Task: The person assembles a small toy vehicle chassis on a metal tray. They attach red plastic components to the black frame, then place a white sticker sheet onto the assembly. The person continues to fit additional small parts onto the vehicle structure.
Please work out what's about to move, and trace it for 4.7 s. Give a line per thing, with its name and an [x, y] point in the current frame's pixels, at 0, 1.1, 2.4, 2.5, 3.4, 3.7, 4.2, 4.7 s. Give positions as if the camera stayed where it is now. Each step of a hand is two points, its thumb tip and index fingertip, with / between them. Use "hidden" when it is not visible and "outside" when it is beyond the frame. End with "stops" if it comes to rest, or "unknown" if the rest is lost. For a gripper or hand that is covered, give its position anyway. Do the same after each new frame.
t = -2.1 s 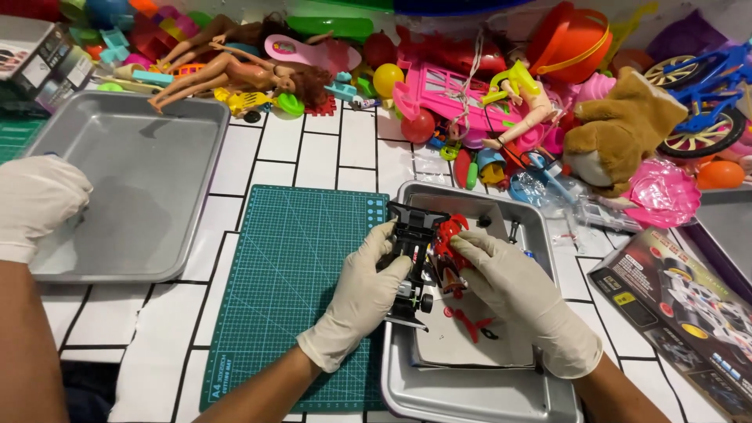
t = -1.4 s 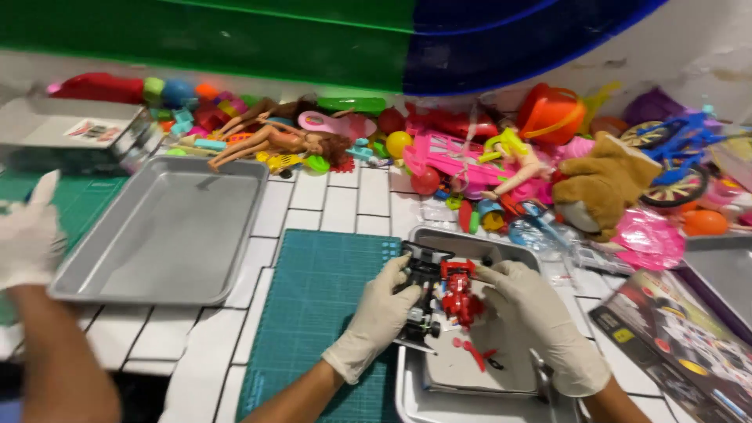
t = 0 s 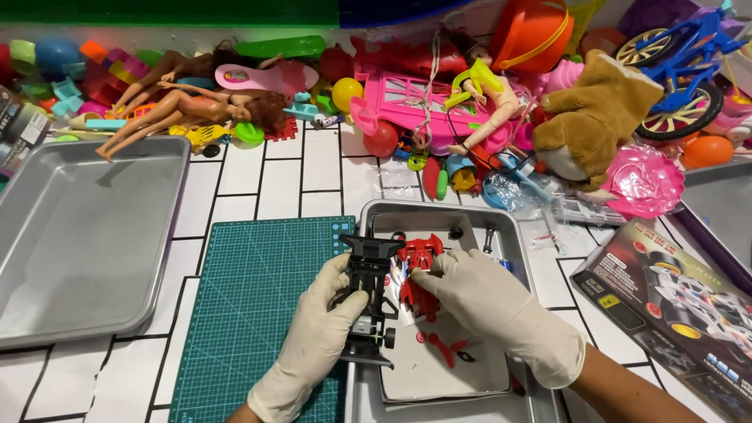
black toy car chassis: [370, 298] [370, 300] [365, 296] [366, 295] [366, 297] [366, 300] [370, 307] [378, 320]
red toy car body shell: [419, 276] [415, 291] [409, 293] [411, 292] [431, 264] [411, 301] stops
right hand: [445, 288]/[419, 274] [436, 326]/[421, 269] [443, 332]/[432, 291] [443, 332]/[436, 299] [429, 319]/[438, 319] [437, 300]/[442, 297] [376, 276]/[359, 265] [386, 274]/[363, 271]

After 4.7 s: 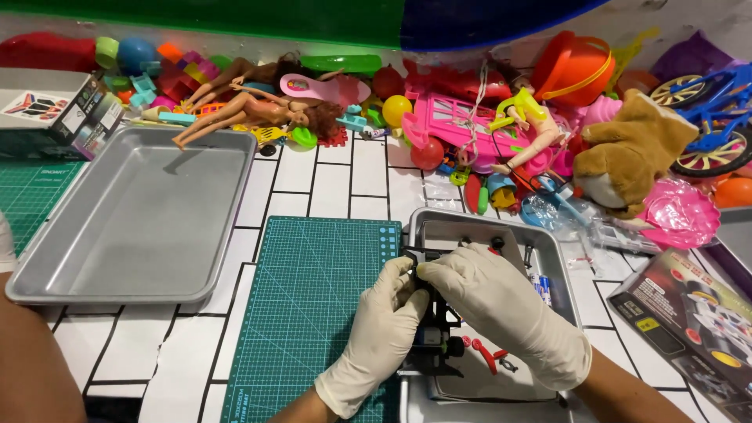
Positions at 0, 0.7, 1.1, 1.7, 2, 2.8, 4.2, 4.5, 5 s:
black toy car chassis: [432, 317] [426, 320] [421, 314] [414, 313] [415, 313] [420, 308] [427, 316] [435, 323] [436, 322]
red toy car body shell: [490, 291] [490, 291] [490, 291] [478, 273] [464, 286] stops
left hand: [427, 292]/[421, 261] [411, 274]/[408, 284] [405, 275]/[406, 280] [401, 277]/[399, 280] [400, 275]/[397, 279] [404, 273]/[394, 287] [416, 279]/[410, 292] [422, 287]/[406, 303] [421, 286]/[400, 303]
right hand: [443, 274]/[423, 269] [446, 276]/[431, 258] [481, 273]/[480, 259] [484, 305]/[481, 283] [495, 288]/[507, 290] [499, 297]/[505, 299] [458, 281]/[453, 280] [447, 285]/[441, 280] [442, 284]/[440, 278]

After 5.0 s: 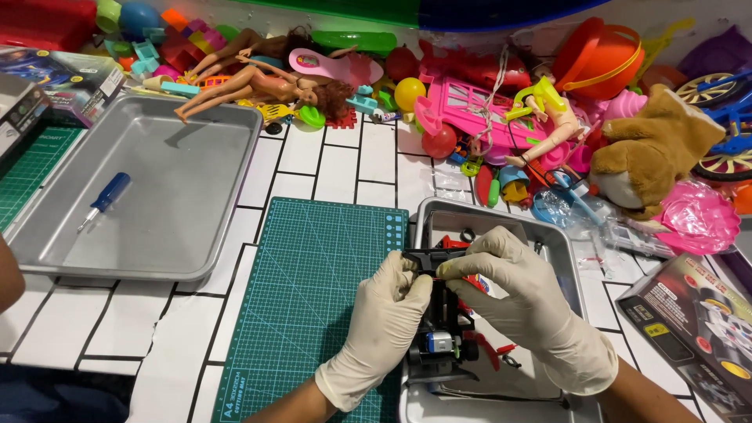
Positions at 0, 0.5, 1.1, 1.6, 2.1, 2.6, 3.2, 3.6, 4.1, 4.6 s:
black toy car chassis: [439, 315] [438, 314] [436, 312] [438, 314] [441, 316] [443, 317] [443, 315] [420, 358] outside [431, 270]
left hand: [424, 278]/[402, 294] [425, 276]/[415, 290] [422, 276]/[411, 290] [423, 280]/[424, 283] [425, 282]/[427, 283] [429, 280]/[429, 280] [437, 274]/[438, 275] [405, 311]/[409, 305] [364, 385]/[363, 381] [432, 236]/[430, 232]
right hand: [448, 277]/[447, 270] [450, 273]/[444, 269] [461, 273]/[471, 248] [451, 286]/[461, 249] [450, 286]/[444, 217] [454, 299]/[438, 231] [454, 294]/[432, 231] [510, 268]/[515, 276] [490, 283]/[479, 260] [513, 283]/[511, 275]

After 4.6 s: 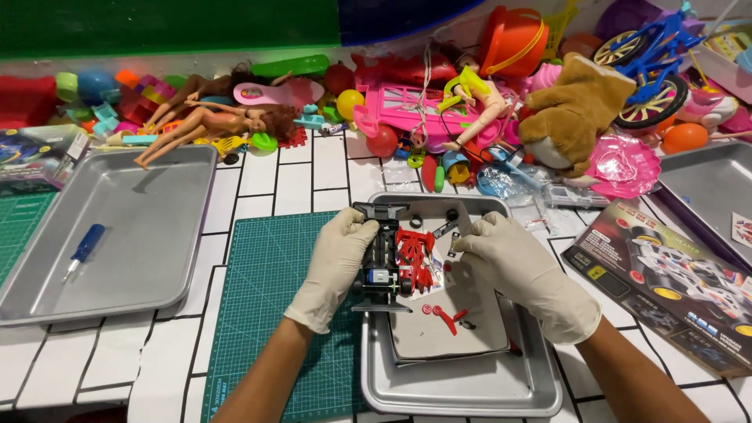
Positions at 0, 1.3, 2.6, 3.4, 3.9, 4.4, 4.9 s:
black toy car chassis: [381, 258] [372, 269] [380, 271] [392, 284] stops
small black axle piece: [444, 229] [444, 229] [446, 234] [405, 240] [400, 234] hidden hidden
left hand: [376, 229]/[375, 225] [360, 266]/[371, 235] [379, 249]/[367, 231] [387, 248]/[388, 235] [381, 248]/[383, 225] [379, 261]/[360, 200] [381, 249]/[369, 206]
right hand: [465, 258]/[461, 251] [461, 240]/[455, 229] [437, 247]/[434, 230] [400, 250]/[395, 218] [401, 243]/[389, 217] [395, 244]/[386, 222] [394, 251]/[386, 238]

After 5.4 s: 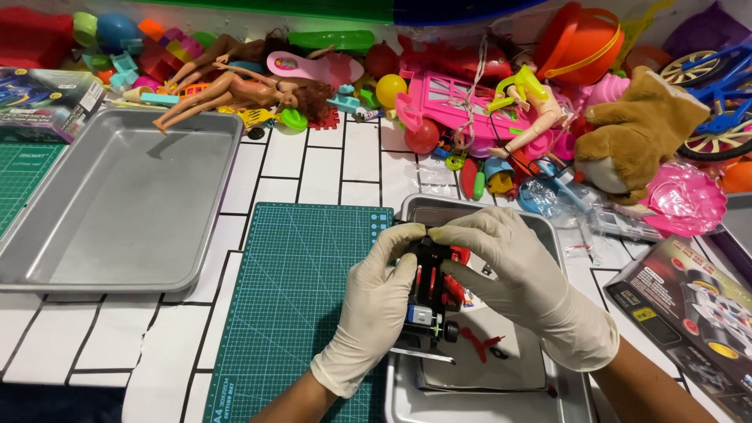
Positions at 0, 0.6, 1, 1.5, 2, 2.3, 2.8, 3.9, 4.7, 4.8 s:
left hand: [414, 258]/[425, 234] [411, 257]/[423, 242] [407, 254]/[419, 242] [409, 254]/[418, 241] [413, 253]/[421, 247] [412, 255]/[420, 252] [410, 257]/[410, 225] [402, 252]/[366, 199] [426, 255]/[416, 274] [426, 257]/[400, 283]
right hand: [443, 261]/[437, 236] [446, 256]/[439, 237] [443, 257]/[436, 241] [441, 253]/[434, 234] [446, 255]/[438, 241] [437, 264]/[433, 250] [440, 262]/[434, 252] [449, 255]/[446, 205] [448, 258]/[443, 217] [449, 259]/[441, 226]

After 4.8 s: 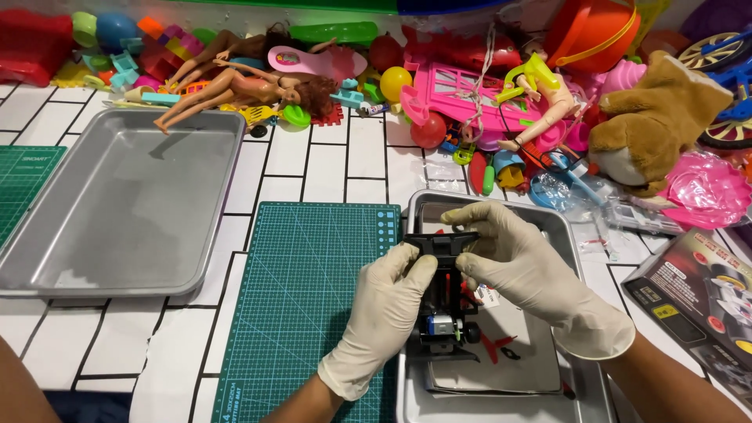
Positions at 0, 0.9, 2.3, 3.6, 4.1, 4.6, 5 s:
black toy car chassis: [441, 296] [431, 289] [437, 284] [430, 286] [426, 295] [417, 298] [412, 274]
left hand: [434, 257]/[408, 286] [428, 245]/[428, 237] [430, 270]/[428, 236] [422, 276]/[414, 236] [431, 281]/[405, 236] [408, 287]/[395, 236] [405, 259]/[400, 216]
right hand: [458, 259]/[449, 225] [439, 272]/[440, 227] [468, 238]/[472, 260] unknown

